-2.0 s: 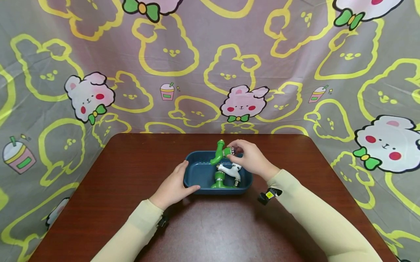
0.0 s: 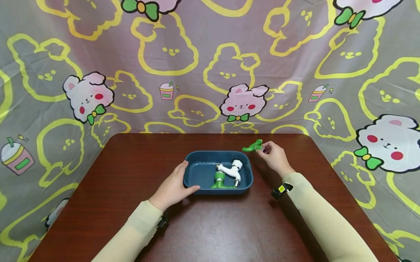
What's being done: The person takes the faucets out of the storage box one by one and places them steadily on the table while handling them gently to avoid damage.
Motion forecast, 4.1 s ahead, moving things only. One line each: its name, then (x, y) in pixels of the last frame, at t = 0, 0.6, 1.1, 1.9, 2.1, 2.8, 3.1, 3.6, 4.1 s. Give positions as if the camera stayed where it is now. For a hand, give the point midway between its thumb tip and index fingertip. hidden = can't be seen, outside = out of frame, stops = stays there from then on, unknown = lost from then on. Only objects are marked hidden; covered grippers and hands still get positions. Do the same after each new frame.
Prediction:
right hand: (260, 149) (257, 154) (255, 155) (255, 157) (255, 158) (255, 159) (254, 158) (258, 152) (254, 148)

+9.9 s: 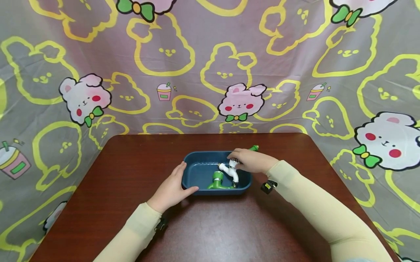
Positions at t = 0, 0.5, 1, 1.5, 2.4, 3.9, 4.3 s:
white plastic faucet: (232, 170) (232, 170) (232, 168) (231, 166) (232, 163) (253, 149) (259, 148)
right hand: (231, 165) (230, 166) (231, 165) (232, 161) (236, 161) (259, 149) (266, 148)

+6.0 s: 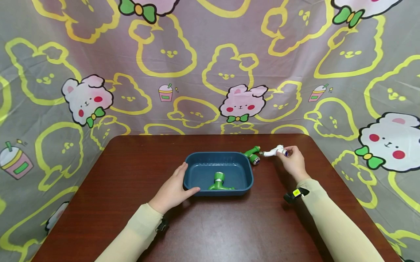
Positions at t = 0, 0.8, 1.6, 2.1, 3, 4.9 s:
right hand: (282, 152) (282, 153) (281, 156) (280, 159) (279, 160) (252, 154)

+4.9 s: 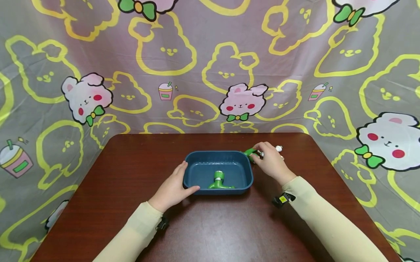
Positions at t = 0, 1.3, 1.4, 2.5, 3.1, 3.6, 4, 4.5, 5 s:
right hand: (252, 153) (227, 166) (226, 168) (218, 178) (217, 181) (217, 181) (218, 181) (220, 180) (221, 178)

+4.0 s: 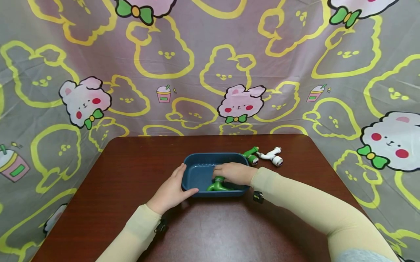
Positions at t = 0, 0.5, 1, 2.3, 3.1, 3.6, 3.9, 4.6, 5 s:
green plastic faucet: (218, 185) (218, 184) (219, 182) (220, 175) (220, 157) (226, 150) (230, 149) (244, 148) (254, 148)
right hand: (217, 183) (219, 181) (220, 180) (223, 172) (226, 159) (233, 152) (238, 151) (251, 151) (261, 153)

